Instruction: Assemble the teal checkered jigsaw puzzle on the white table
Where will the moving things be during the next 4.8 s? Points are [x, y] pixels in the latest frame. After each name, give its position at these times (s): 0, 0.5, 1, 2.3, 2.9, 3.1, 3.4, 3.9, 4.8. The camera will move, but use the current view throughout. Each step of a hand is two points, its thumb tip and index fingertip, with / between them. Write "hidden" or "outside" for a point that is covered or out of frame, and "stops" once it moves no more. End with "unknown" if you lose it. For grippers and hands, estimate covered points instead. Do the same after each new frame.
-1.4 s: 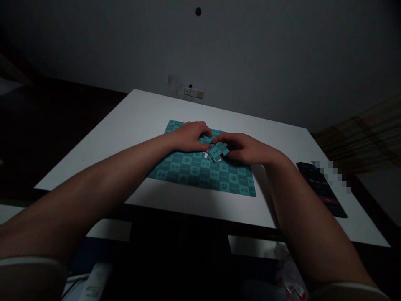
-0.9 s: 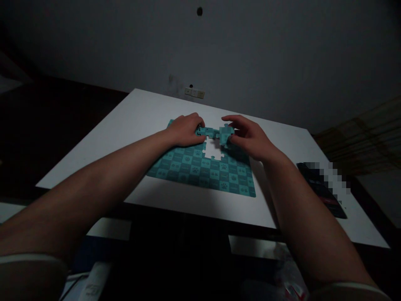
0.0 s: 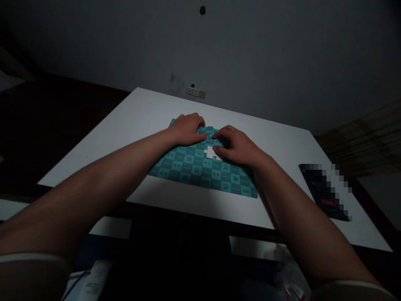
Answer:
teal-backed jigsaw piece: [207, 130] [207, 131] [207, 131] [207, 131] [206, 130] [206, 130] [207, 131] [212, 135] [217, 127]
left hand: [205, 135]/[203, 128] [205, 135]/[204, 128] [204, 135]/[204, 128] [209, 138]/[205, 128] [208, 135]/[204, 127] [207, 133]/[205, 127] [206, 135]/[205, 128] [207, 141]/[212, 132] [215, 132]/[212, 137]
right hand: [213, 149]/[210, 140] [213, 151]/[208, 142] [212, 151]/[208, 144] [219, 147]/[217, 141] [220, 145]/[221, 143] [216, 143]/[218, 135] [219, 136]/[218, 133] [217, 141]/[216, 137] [213, 137]/[221, 132]

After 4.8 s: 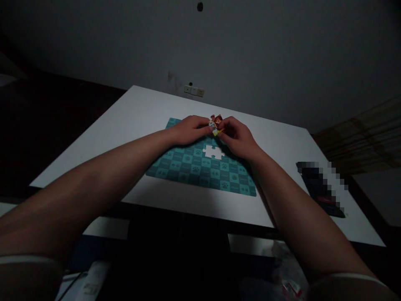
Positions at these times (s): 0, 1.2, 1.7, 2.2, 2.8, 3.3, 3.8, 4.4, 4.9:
teal-backed jigsaw piece: [216, 125] [214, 134] [210, 136] [209, 135] [212, 152] [213, 152] [212, 151] [210, 153] [220, 150]
left hand: [213, 131]/[210, 136] [208, 136]/[213, 135] [203, 136]/[213, 134] [204, 139]/[214, 132] [204, 135]/[213, 134] stops
right hand: [211, 136]/[219, 131] [211, 139]/[218, 136] [209, 148]/[212, 139] [208, 149]/[212, 142] [215, 161]/[211, 152] [211, 162]/[207, 156] [212, 162]/[204, 147] [208, 162]/[203, 151] [216, 153]/[219, 150]

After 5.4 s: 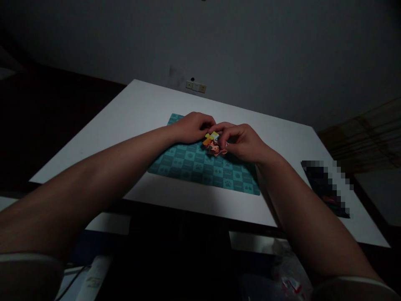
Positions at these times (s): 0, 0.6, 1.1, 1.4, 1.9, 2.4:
right hand: [211, 151]/[222, 150] [209, 152]/[223, 155] [211, 149]/[217, 143] [221, 149]/[214, 140] [218, 148]/[215, 144] [216, 147]/[218, 146]

